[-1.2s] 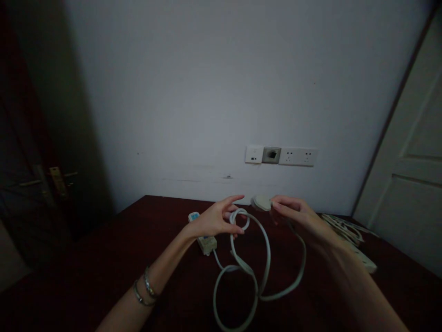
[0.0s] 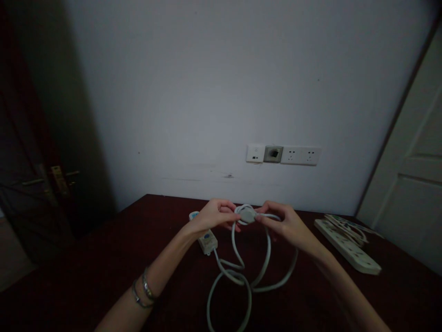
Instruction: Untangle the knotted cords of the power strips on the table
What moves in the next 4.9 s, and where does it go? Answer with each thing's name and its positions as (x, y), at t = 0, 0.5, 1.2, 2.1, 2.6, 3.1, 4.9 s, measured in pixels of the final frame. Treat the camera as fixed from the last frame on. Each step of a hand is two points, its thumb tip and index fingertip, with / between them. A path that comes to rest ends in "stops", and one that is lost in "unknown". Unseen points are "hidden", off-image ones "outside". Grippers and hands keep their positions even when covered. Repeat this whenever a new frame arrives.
white corded power strip with blue sockets: (239, 260) (233, 263) (230, 268) (231, 268) (231, 269) (234, 265) (231, 261)
left hand: (245, 218)/(240, 216) (244, 223)/(236, 218) (238, 229)/(234, 224) (244, 222)/(237, 223) (243, 225)/(239, 225) (246, 210)/(246, 224) unknown
right hand: (255, 216)/(259, 221) (254, 228)/(253, 231) (249, 229)/(253, 231) (249, 225)/(254, 227) (248, 225)/(248, 223) (248, 218)/(253, 218) (260, 245)/(247, 240)

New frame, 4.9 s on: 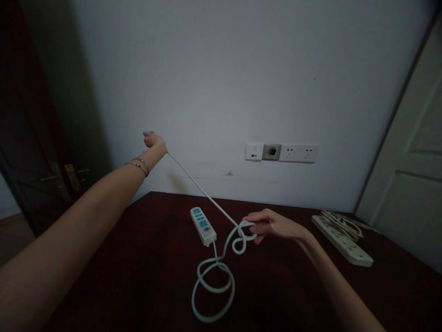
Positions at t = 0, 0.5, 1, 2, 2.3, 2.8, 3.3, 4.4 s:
white corded power strip with blue sockets: (225, 247) (217, 241) (228, 246) (225, 238) (225, 235) (222, 236) (222, 238) (214, 240)
right hand: (252, 233)/(241, 229) (254, 233)/(242, 231) (245, 226)/(245, 226) (254, 190)/(245, 194) (254, 190)/(243, 191) (244, 196)/(234, 195) (236, 204)/(226, 202) (237, 202)/(238, 204)

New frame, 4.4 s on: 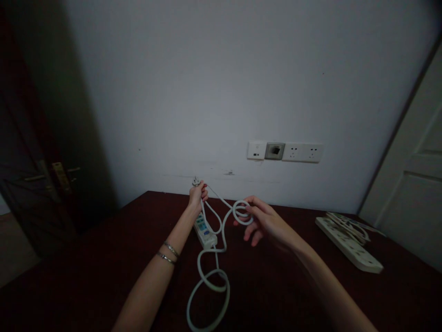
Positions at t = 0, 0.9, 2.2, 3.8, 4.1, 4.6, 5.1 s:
white corded power strip with blue sockets: (215, 247) (211, 245) (217, 269) (256, 273) (255, 261) (252, 273) (248, 271)
left hand: (205, 179)/(203, 186) (177, 179)/(178, 182) (251, 191)/(247, 197) (234, 266)/(229, 262) (233, 243)/(226, 240) (232, 240)/(223, 235) (228, 252)/(229, 238)
right hand: (242, 206)/(242, 208) (261, 212)/(254, 214) (229, 232)/(230, 207) (433, 131)/outside (337, 201)/(363, 202) (257, 293)/(272, 307) (252, 277)/(257, 283)

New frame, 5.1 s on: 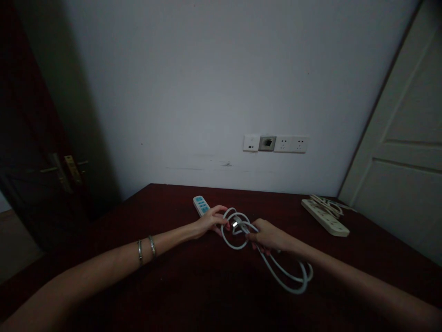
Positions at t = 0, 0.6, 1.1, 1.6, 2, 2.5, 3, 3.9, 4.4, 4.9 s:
white corded power strip with blue sockets: (244, 234) (240, 236) (239, 231) (238, 232) (237, 223) (234, 211) (231, 209) (213, 197) (214, 197) (216, 205)
left hand: (229, 221)/(229, 213) (226, 226)/(235, 223) (237, 210)/(235, 226) (238, 217)/(239, 219) (232, 201)/(234, 205) (228, 174)/(230, 175) (216, 147)/(218, 145) unknown
right hand: (248, 238)/(252, 242) (236, 238)/(232, 233) (237, 217)/(233, 223) (235, 223)/(229, 219) (236, 223)/(237, 220) (243, 216)/(247, 213) (246, 220)/(247, 221) (253, 242)/(251, 240) (249, 239)/(251, 242) (253, 202)/(259, 211)

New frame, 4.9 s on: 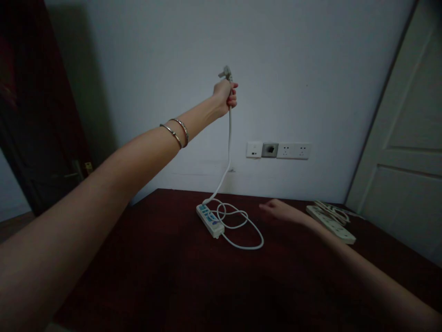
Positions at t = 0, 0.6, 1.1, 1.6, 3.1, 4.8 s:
white corded power strip with blue sockets: (220, 208) (226, 226) (233, 220) (235, 215) (238, 214) (221, 230)
left hand: (235, 88)/(238, 85) (261, 133)/(265, 137) (246, 209)/(237, 222) (245, 175)/(247, 180) (237, 193)/(235, 200) (189, 223)/(187, 227)
right hand: (255, 206)/(261, 215) (260, 133)/(258, 140) (339, 89)/(347, 88) unknown

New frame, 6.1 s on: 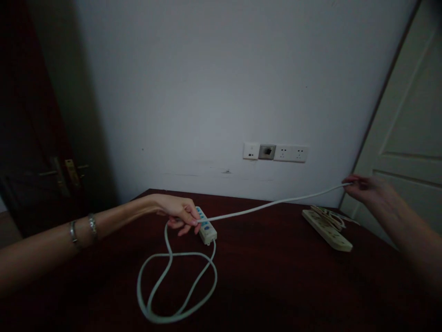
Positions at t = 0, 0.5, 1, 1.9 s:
white corded power strip with blue sockets: (209, 231) (205, 230) (204, 229) (216, 241)
left hand: (198, 225)/(197, 236) (201, 210)/(207, 208) (205, 208)/(205, 218) (244, 173)/(255, 196)

